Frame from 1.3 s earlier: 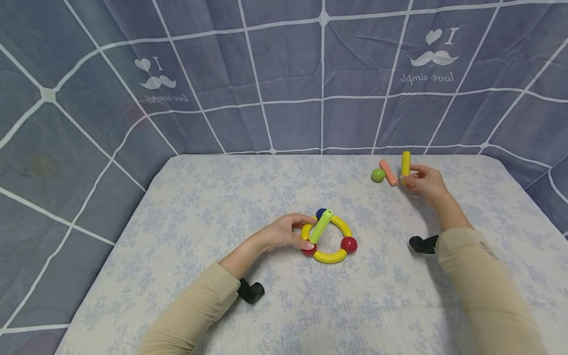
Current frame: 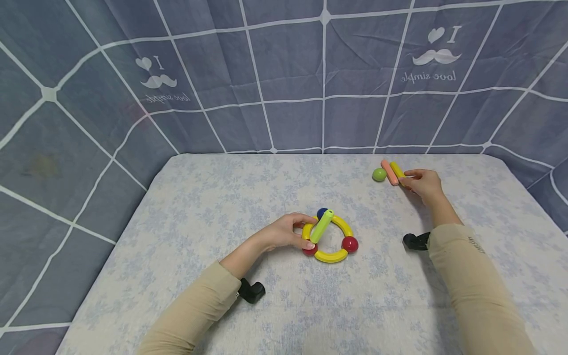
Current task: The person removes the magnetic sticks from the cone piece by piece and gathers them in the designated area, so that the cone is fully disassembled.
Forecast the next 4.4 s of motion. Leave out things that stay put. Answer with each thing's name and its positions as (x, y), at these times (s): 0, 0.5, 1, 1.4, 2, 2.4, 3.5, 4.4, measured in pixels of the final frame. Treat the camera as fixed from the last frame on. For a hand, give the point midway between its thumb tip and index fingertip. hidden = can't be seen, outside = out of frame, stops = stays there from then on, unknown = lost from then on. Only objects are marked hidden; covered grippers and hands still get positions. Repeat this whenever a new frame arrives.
right hand: (400, 176) (400, 176) (402, 175) (393, 175) (352, 199) (330, 217) (314, 232) (307, 231)

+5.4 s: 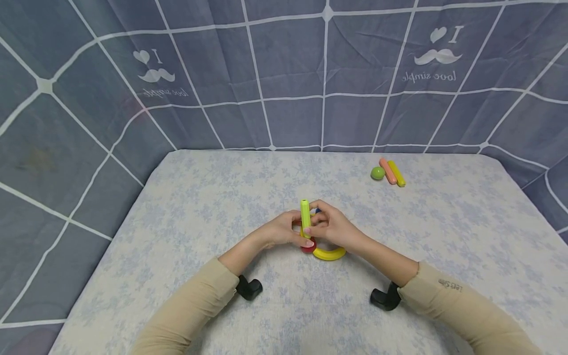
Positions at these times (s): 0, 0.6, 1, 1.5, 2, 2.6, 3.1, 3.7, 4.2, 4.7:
straight lime green stick: (306, 218) (308, 209) (326, 197) (365, 184) (396, 178) (413, 179) (420, 178) (416, 174) (409, 174) (406, 175)
right hand: (301, 222) (304, 212) (322, 199) (362, 182) (393, 181) (412, 180) (417, 182) (414, 178) (410, 177) (408, 178)

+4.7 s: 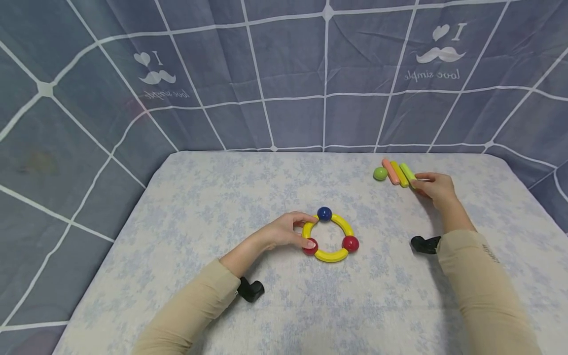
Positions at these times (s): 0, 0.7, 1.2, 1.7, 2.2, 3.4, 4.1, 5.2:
right hand: (412, 178) (411, 179) (415, 175) (381, 191) (348, 223) (324, 257) (323, 263) (323, 264)

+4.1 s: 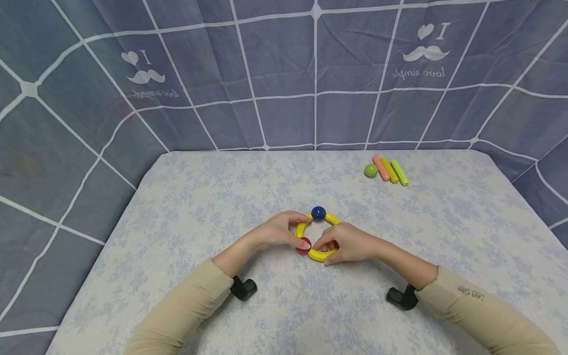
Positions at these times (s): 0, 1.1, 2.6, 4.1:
curved yellow stick: (323, 255) (325, 256) (359, 241) (356, 224)
curved yellow stick: (334, 219) (334, 219) (329, 211) (316, 211)
curved yellow stick: (301, 228) (301, 229) (291, 228) (283, 237)
red ball: hidden hidden (346, 219) (335, 213)
red ball: (304, 246) (303, 246) (291, 246) (280, 257)
blue ball: (319, 213) (319, 213) (309, 214) (302, 224)
left hand: (308, 234) (309, 236) (300, 235) (290, 245)
right hand: (316, 259) (317, 260) (349, 239) (343, 217)

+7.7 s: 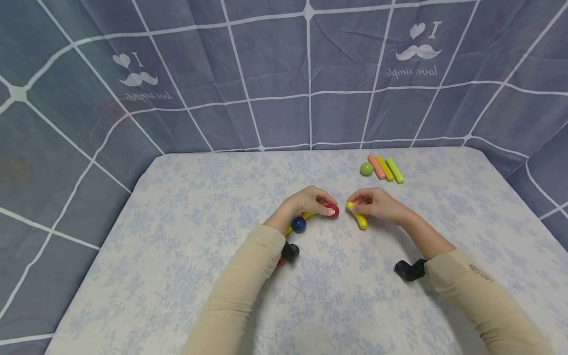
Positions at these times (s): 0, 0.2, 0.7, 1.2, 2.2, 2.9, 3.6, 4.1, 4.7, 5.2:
curved yellow stick: (359, 215) (357, 209) (348, 189) (340, 179) (333, 171) stops
left hand: (332, 209) (332, 209) (333, 209) (333, 209) (333, 208) (331, 207) (305, 209) stops
right hand: (347, 207) (347, 200) (341, 180) (334, 171) (330, 164) (337, 170) (331, 202) (324, 209) stops

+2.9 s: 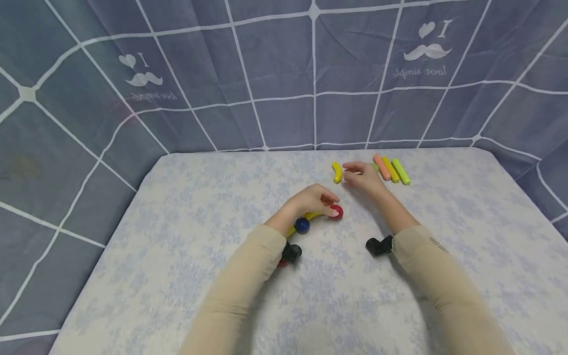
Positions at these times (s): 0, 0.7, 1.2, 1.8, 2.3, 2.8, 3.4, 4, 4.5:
red ball: (336, 212) (335, 213) (334, 212) (335, 211) (334, 213) (338, 213) (349, 209) (376, 184) (376, 182)
left hand: (335, 209) (308, 210) stops
right hand: (341, 171) (335, 204) (328, 211) (329, 211) (328, 214) (332, 212) (343, 207) (370, 181) (372, 180)

